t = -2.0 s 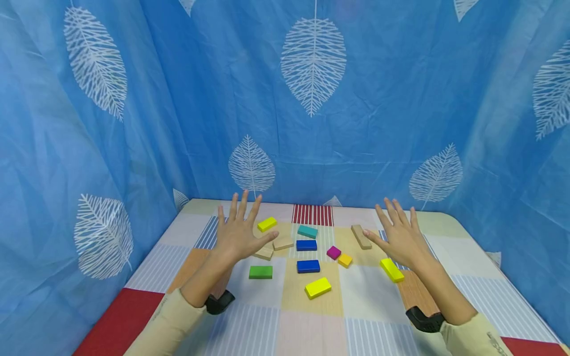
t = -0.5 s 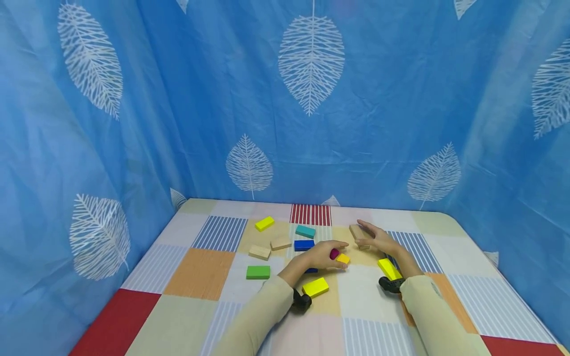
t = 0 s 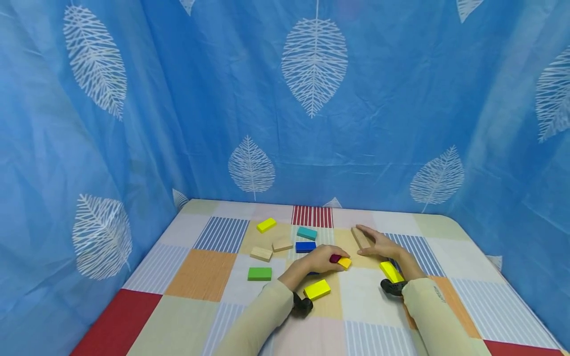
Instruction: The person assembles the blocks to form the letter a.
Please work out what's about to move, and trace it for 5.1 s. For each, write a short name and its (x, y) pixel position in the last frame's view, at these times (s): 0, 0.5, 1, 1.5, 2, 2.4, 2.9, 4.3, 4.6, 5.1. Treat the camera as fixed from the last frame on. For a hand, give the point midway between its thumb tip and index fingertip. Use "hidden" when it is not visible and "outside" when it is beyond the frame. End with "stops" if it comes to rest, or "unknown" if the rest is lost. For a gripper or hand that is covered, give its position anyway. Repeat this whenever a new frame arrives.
small orange block: (345, 262) (337, 263) (326, 261) (325, 260) (337, 267) (337, 268) (340, 266) stops
small magenta block: (335, 258) (328, 259) (317, 259) (315, 258) (326, 264) hidden hidden hidden hidden hidden
long plain wooden block: (361, 238) (358, 238) (344, 245) stops
left hand: (350, 265) (342, 264) (331, 264) (329, 263) (340, 269) stops
right hand: (360, 240) (357, 238) (343, 245) (342, 246) (345, 241) (345, 242) (344, 243) (344, 251) stops

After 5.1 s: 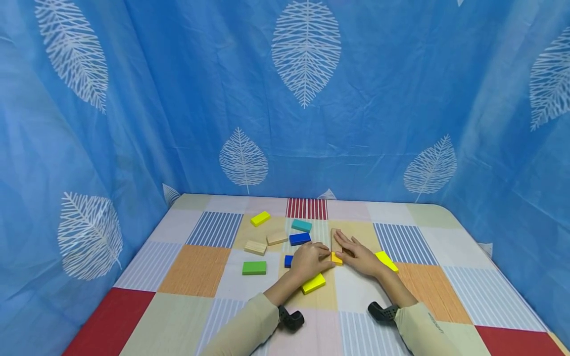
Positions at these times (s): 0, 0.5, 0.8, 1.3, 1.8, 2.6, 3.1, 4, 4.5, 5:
yellow rectangular block: (313, 284) (313, 284) (313, 284) (313, 284) (313, 284) (313, 284) (313, 283) (316, 287) (323, 288) (333, 279)
left hand: (336, 258) (336, 259) (336, 259) (336, 259) (336, 259) (336, 258) (317, 281) (319, 288) (327, 288) (336, 282)

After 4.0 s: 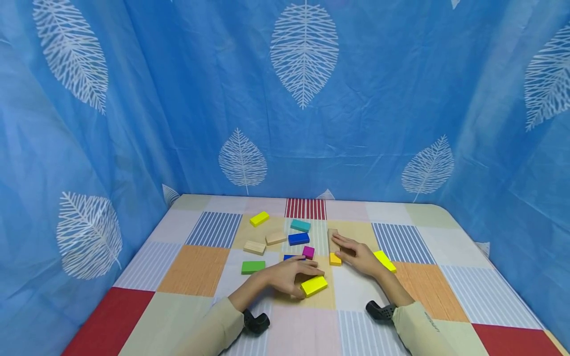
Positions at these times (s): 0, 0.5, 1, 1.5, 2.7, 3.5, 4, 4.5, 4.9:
yellow rectangular block: (314, 286) (321, 287) (331, 279) (332, 277) (338, 275) stops
left hand: (317, 287) (326, 288) (334, 281) (335, 278) (337, 276) (337, 276) (337, 276) (331, 258) (302, 236)

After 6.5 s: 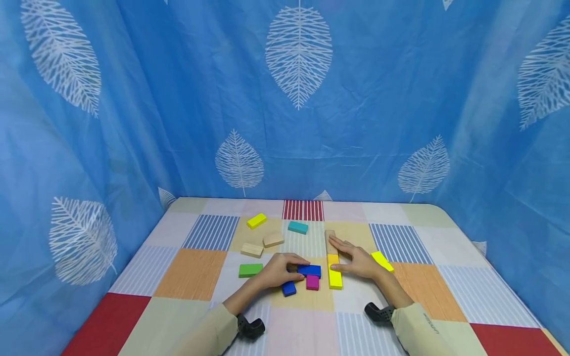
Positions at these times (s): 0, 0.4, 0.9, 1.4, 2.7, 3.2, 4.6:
dark blue block: (309, 271) (315, 260) stops
teal block: (298, 227) (298, 227) (298, 227) (298, 227) (298, 227) (299, 226) (312, 235)
left hand: (311, 271) (316, 260) (318, 259) (317, 258) (311, 232) (302, 224) (313, 235)

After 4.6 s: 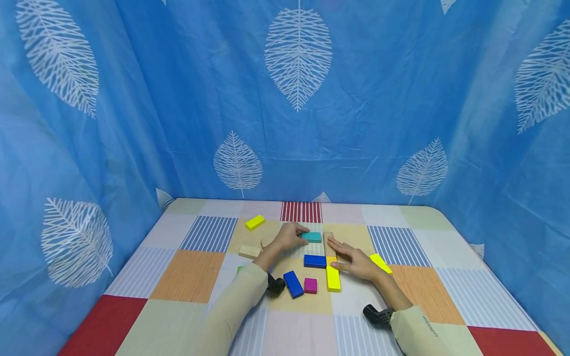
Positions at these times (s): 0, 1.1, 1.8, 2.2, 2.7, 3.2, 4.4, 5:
yellow rectangular block: (255, 222) (255, 222) (255, 222) (255, 220) (266, 218) (289, 232) (299, 234) (300, 233)
left hand: (311, 237) (314, 234) (269, 211) (257, 222) (267, 218) (289, 232) (311, 234) (311, 232)

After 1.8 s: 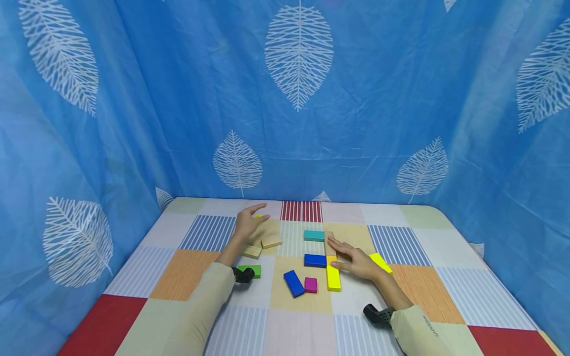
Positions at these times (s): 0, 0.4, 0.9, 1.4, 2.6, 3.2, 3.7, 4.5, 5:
yellow rectangular block: (258, 218) (255, 220) (266, 218) (290, 232) (299, 234) stops
left hand: (269, 211) (257, 222) (267, 217) (289, 231) (311, 233) (311, 232) (299, 235) (300, 234) (304, 232)

